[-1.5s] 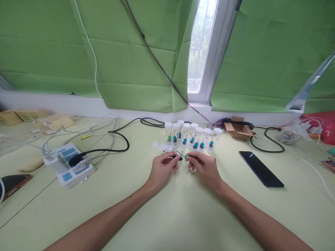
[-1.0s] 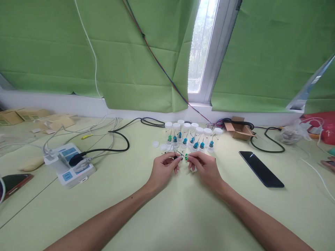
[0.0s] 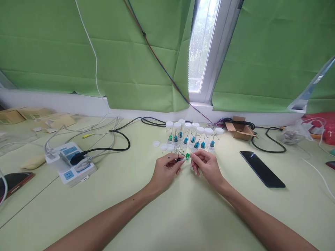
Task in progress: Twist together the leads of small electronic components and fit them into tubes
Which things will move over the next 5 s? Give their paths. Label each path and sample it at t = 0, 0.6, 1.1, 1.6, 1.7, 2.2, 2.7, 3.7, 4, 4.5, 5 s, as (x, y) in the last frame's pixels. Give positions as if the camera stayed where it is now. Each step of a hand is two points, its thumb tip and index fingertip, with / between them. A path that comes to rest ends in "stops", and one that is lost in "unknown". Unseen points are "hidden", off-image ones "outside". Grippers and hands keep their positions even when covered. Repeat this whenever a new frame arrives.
right hand: (191, 154)/(193, 160) (191, 154)/(193, 159) (190, 157)/(189, 152) (191, 156)/(189, 155) (190, 156)/(189, 155) (191, 156)/(190, 159) (191, 156)/(191, 163) (190, 156)/(193, 165) (189, 156)/(194, 164) (189, 156)/(193, 164) (191, 154)/(190, 158)

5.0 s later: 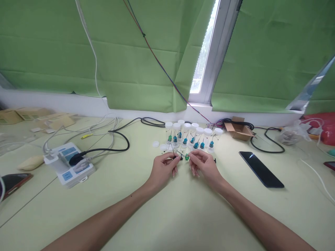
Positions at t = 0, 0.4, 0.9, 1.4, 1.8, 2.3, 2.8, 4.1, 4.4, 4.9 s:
left hand: (181, 157)/(181, 160) (182, 157)/(182, 160) (183, 158)/(182, 161) (184, 161)/(185, 164) (184, 162)/(185, 165) (183, 159)/(183, 163) (185, 160)/(183, 163) (185, 161)/(186, 161) stops
right hand: (190, 154)/(189, 158) (188, 158)/(187, 157) (189, 157)/(187, 159) (190, 155)/(191, 165) (191, 154)/(192, 165) (190, 156)/(189, 154) (190, 156)/(189, 156) (191, 155)/(192, 162) (191, 155)/(193, 164) (190, 155)/(193, 164)

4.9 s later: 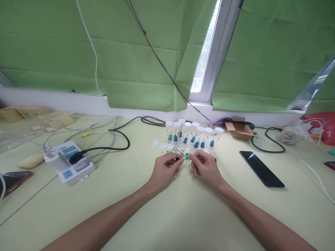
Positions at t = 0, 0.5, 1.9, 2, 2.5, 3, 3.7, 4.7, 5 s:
right hand: (190, 155)/(193, 163) (189, 155)/(195, 165) (190, 156)/(190, 162) (190, 155)/(191, 164) (191, 154)/(193, 164) (192, 153)/(194, 165) (189, 157)/(188, 154) (189, 157)/(191, 164) (189, 157)/(192, 165)

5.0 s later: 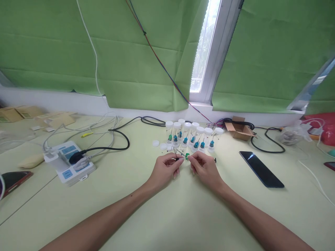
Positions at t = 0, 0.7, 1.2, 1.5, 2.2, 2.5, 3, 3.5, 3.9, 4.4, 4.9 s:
right hand: (189, 157)/(192, 165) (189, 157)/(188, 159) (188, 159)/(187, 158) (189, 158)/(189, 160) (190, 156)/(193, 165) (191, 155)/(195, 166) (191, 155)/(193, 164) (189, 159)/(189, 155) (190, 158)/(189, 157) (190, 158)/(190, 162) (190, 156)/(192, 165)

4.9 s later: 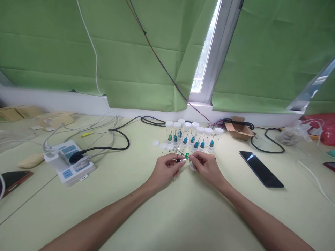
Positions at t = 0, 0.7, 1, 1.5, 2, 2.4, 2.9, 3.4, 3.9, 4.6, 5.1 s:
left hand: (186, 162)/(186, 162) (186, 161)/(186, 163) (185, 160)/(185, 163) (184, 159)/(183, 161) (183, 159)/(182, 159) (184, 159)/(182, 158) (179, 153)/(182, 159) (180, 154)/(182, 163) (181, 155)/(182, 165) stops
right hand: (190, 156)/(192, 165) (189, 156)/(193, 164) (190, 155)/(191, 161) (188, 160)/(188, 158) (187, 160)/(188, 159) (187, 160)/(188, 159) (187, 161)/(186, 161) (188, 160)/(186, 163) (189, 161)/(185, 165) (186, 161)/(189, 168) (186, 161)/(191, 169)

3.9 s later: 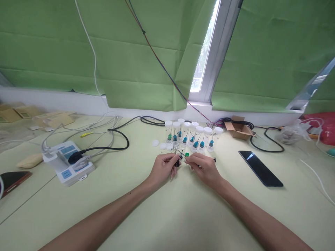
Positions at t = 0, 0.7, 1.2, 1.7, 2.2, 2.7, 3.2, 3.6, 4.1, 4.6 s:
left hand: (181, 154)/(181, 165) (181, 155)/(181, 166) (181, 155)/(181, 167) (182, 156)/(183, 157) (182, 157)/(183, 160) (181, 156)/(182, 157) (180, 155)/(180, 158) (177, 153)/(177, 155) stops
right hand: (189, 161)/(185, 165) (186, 161)/(189, 168) (185, 160)/(191, 168) (187, 159)/(189, 165) (187, 159)/(191, 165) (186, 159)/(187, 163) (188, 158)/(189, 165) (189, 159)/(187, 163) (188, 160)/(185, 164) (189, 158)/(186, 160)

